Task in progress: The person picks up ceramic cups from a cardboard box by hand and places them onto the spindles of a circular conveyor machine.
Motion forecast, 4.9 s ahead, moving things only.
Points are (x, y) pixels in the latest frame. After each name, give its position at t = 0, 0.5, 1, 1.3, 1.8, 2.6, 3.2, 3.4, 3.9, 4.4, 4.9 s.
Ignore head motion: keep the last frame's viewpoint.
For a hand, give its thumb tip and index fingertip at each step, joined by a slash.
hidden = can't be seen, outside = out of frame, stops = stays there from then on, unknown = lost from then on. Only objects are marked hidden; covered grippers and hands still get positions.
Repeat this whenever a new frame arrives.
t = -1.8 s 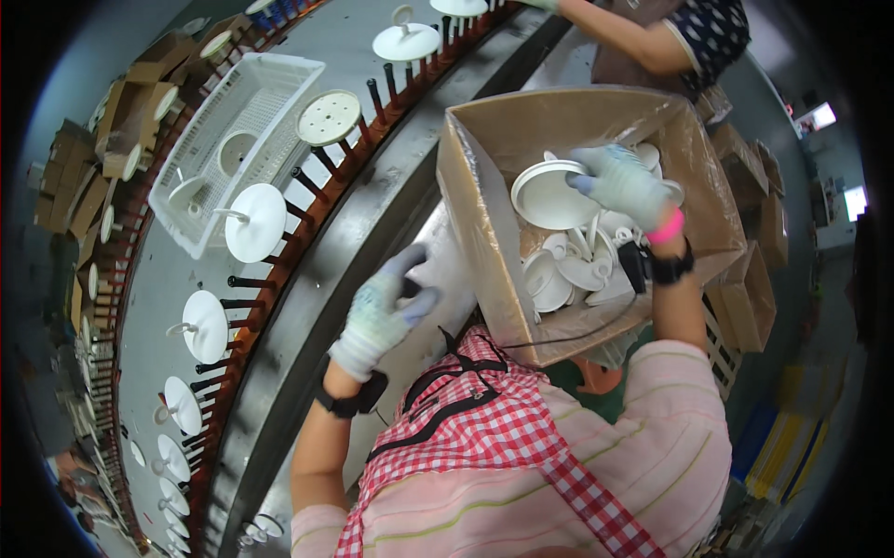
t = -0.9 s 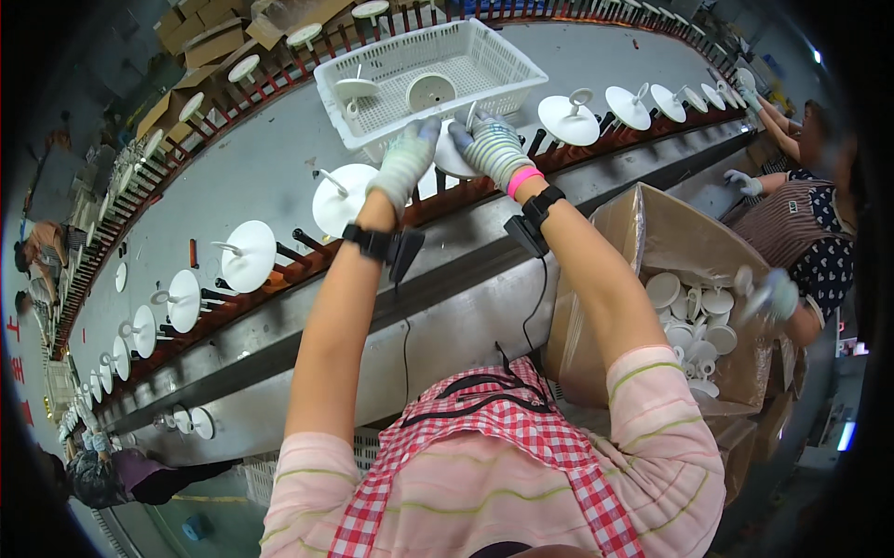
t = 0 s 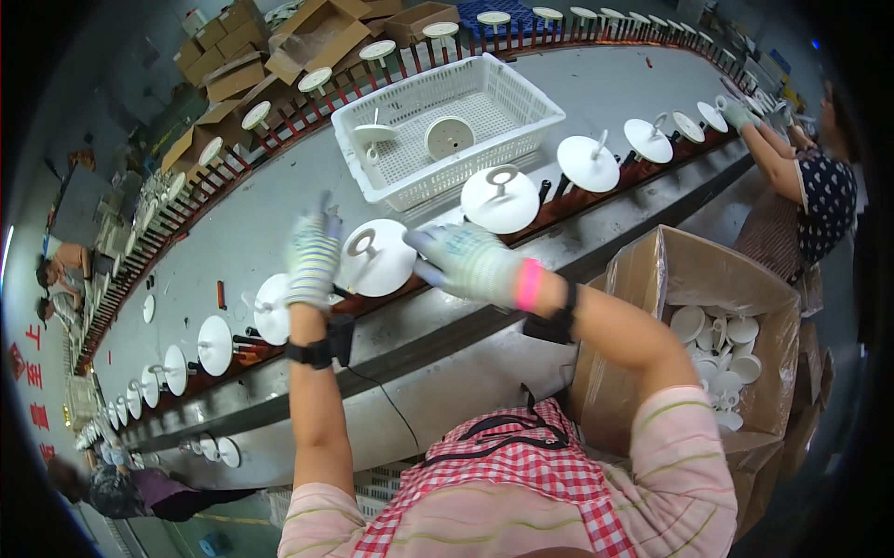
white ceramic lid with ring handle: hidden hidden (692, 314) (730, 338) (552, 389) (379, 180) (240, 257) (206, 282) (201, 301) (204, 297) (177, 364)
left hand: (336, 215)/(325, 192) (367, 162)/(359, 160) (453, 146)/(461, 131) (629, 271)/(618, 238) (518, 358)/(526, 310) (350, 163)/(351, 160) (225, 217)/(251, 220) (198, 242)/(228, 245) (187, 262)/(198, 267) (205, 282)/(196, 268) (223, 358)/(205, 350)
right hand: (421, 260)/(418, 235) (694, 289)/(694, 298) (691, 311)/(699, 309) (740, 324)/(737, 315) (580, 384)/(565, 327) (371, 193)/(375, 170) (268, 229)/(280, 221) (217, 269)/(220, 258) (195, 278)/(211, 263) (189, 263)/(202, 263) (293, 425)/(277, 399)

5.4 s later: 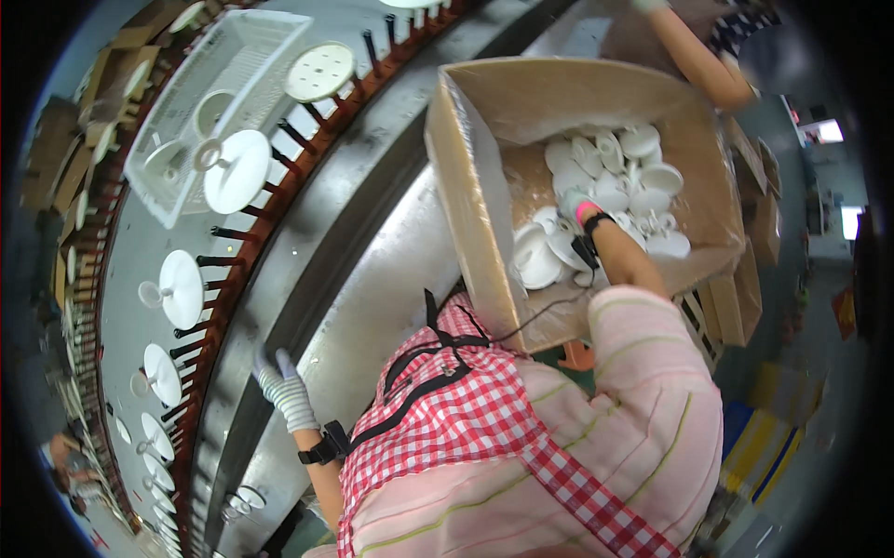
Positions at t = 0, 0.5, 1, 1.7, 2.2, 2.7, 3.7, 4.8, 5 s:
white ceramic lid with ring handle: hidden (156, 407) (130, 301) (165, 272) (117, 396) stops
white ceramic lid with ring handle: hidden hidden hidden hidden hidden (556, 200) (167, 243) (149, 239) (149, 239)
left hand: (279, 351)/(261, 343) (323, 268)/(312, 212) (180, 234)/(185, 215) (156, 223)/(172, 232) (169, 283)/(154, 270) (195, 312)/(174, 325) (178, 176)/(190, 179) (139, 267)/(129, 267) (144, 290)/(133, 297)
right hand: (555, 211)/(561, 204) (361, 226)/(340, 169) (197, 197)/(191, 168) (160, 216)/(181, 204) (326, 228)/(287, 209) (570, 183)/(572, 180) (168, 161)/(181, 162) (530, 171)/(540, 175) (517, 212)/(511, 200)

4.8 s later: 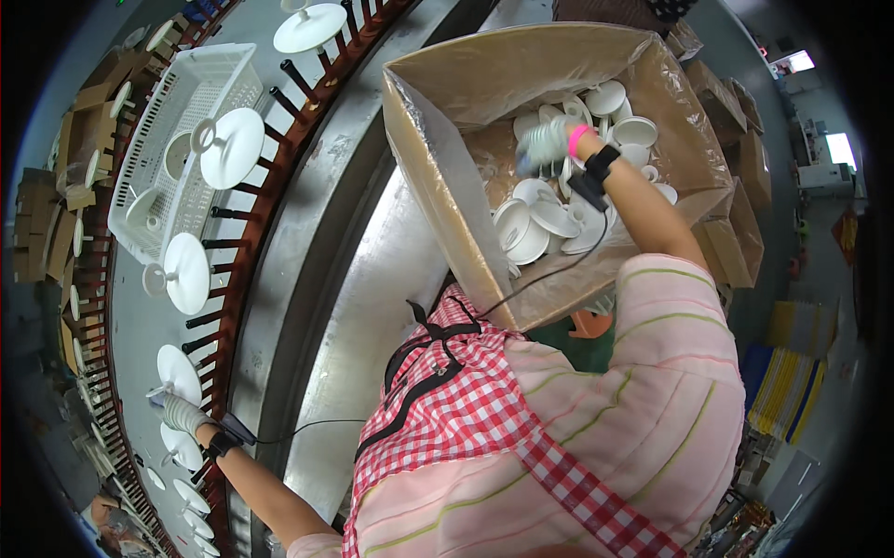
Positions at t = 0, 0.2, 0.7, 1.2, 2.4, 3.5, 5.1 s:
white ceramic lid with ring handle: hidden hidden (583, 81) (524, 33) (301, 52) (218, 264) (174, 410)
left hand: (164, 381)/(154, 383) (178, 403)/(170, 413) (452, 187)/(440, 151) (452, 77)/(454, 21) (268, 47)/(254, 63) (171, 250)/(165, 257) (211, 419)/(186, 437)
right hand: (522, 171)/(531, 171) (517, 211)/(507, 200) (603, 78)/(601, 68) (539, 50)/(505, 27) (276, 41)/(278, 41) (174, 232)/(177, 225) (618, 17)/(621, 24)

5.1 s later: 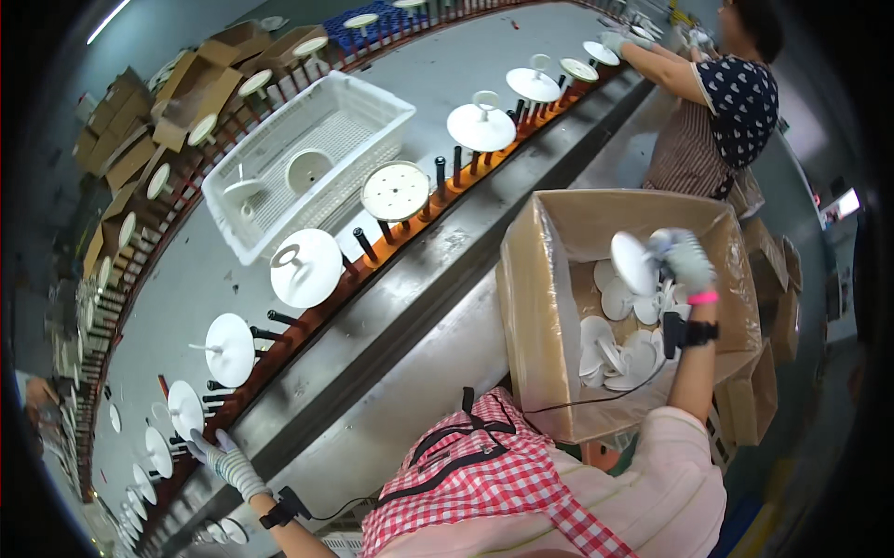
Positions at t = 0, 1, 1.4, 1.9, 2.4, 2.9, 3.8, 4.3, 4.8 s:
white ceramic lid with ring handle: (634, 264) (284, 300) (269, 323) (239, 365) (143, 485) stops
white ceramic lid with ring handle: hidden hidden hidden hidden hidden (582, 335) (161, 420) (199, 380) (162, 468)
left hand: (212, 430)/(186, 430) (238, 251)/(244, 254) (240, 283)/(232, 284) (218, 332)/(209, 321) (323, 388)/(294, 387) (379, 372)/(380, 355) (175, 343)/(188, 336) (195, 335)/(194, 331) (219, 419)/(208, 415)
right hand: (648, 240)/(649, 245) (249, 276)/(259, 256) (245, 278)/(257, 275) (227, 329)/(230, 320) (602, 241)/(609, 247) (587, 322)/(587, 304) (191, 360)/(190, 335) (191, 347)/(198, 335) (506, 338)/(517, 346)

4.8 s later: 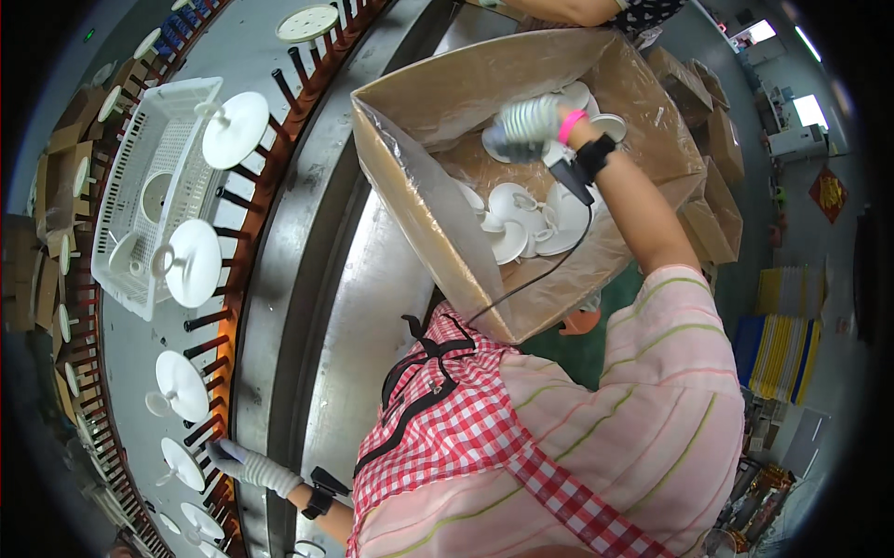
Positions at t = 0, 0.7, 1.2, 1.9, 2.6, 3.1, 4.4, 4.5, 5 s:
white ceramic lid with ring handle: hidden (525, 65) (167, 248) (204, 251) (175, 492) stops
white ceramic lid with ring handle: hidden hidden hidden hidden hidden hidden hidden (413, 199) (384, 272)
left hand: (217, 435)/(205, 438) (246, 418)/(234, 407) (196, 336)/(191, 307) (170, 228)/(175, 232) (167, 376)/(155, 373) (232, 381)/(219, 368) (277, 393)/(280, 386) (278, 397)/(282, 390) (325, 374)/(306, 327)
right hand: (487, 146)/(503, 156) (541, 58)/(547, 65) (205, 130)/(217, 118) (179, 234)/(186, 216) (436, 195)/(453, 195) (437, 202)/(451, 194) (387, 178)/(395, 179) (400, 185)/(411, 187) (420, 220)/(400, 199)

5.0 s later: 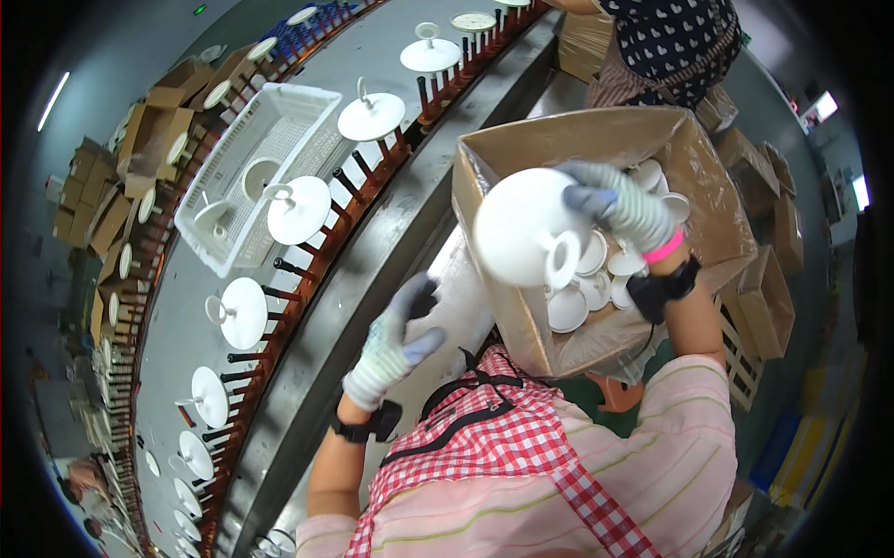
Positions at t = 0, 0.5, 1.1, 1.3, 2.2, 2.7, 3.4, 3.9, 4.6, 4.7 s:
white ceramic lid with ring handle: (531, 227) (414, 287) (520, 296) (566, 228) (487, 208) (391, 131) (353, 214) (239, 324) stops
white ceramic lid with ring handle: hidden hidden hidden hidden hidden hidden hidden hidden (586, 204) (593, 188)
plastic-lined cardboard box: (601, 234) (601, 234) (577, 217) (607, 218) (635, 204) stops
left hand: (435, 326)/(426, 284) (391, 299)/(401, 268) (508, 265)/(516, 269) (531, 183)/(538, 204) (435, 185)/(467, 176) (382, 204)/(390, 197) (333, 192)/(326, 190) (254, 262)/(241, 251) (390, 332)/(381, 315) (405, 320)/(396, 301)
right hand: (566, 192)/(542, 188) (408, 289)/(391, 247) (708, 269)/(700, 254) (710, 296)/(713, 285) (488, 197)/(462, 171) (381, 118)/(387, 98) (329, 188)/(336, 176) (288, 241)/(279, 223) (583, 196)/(585, 194) (596, 179)/(588, 177)

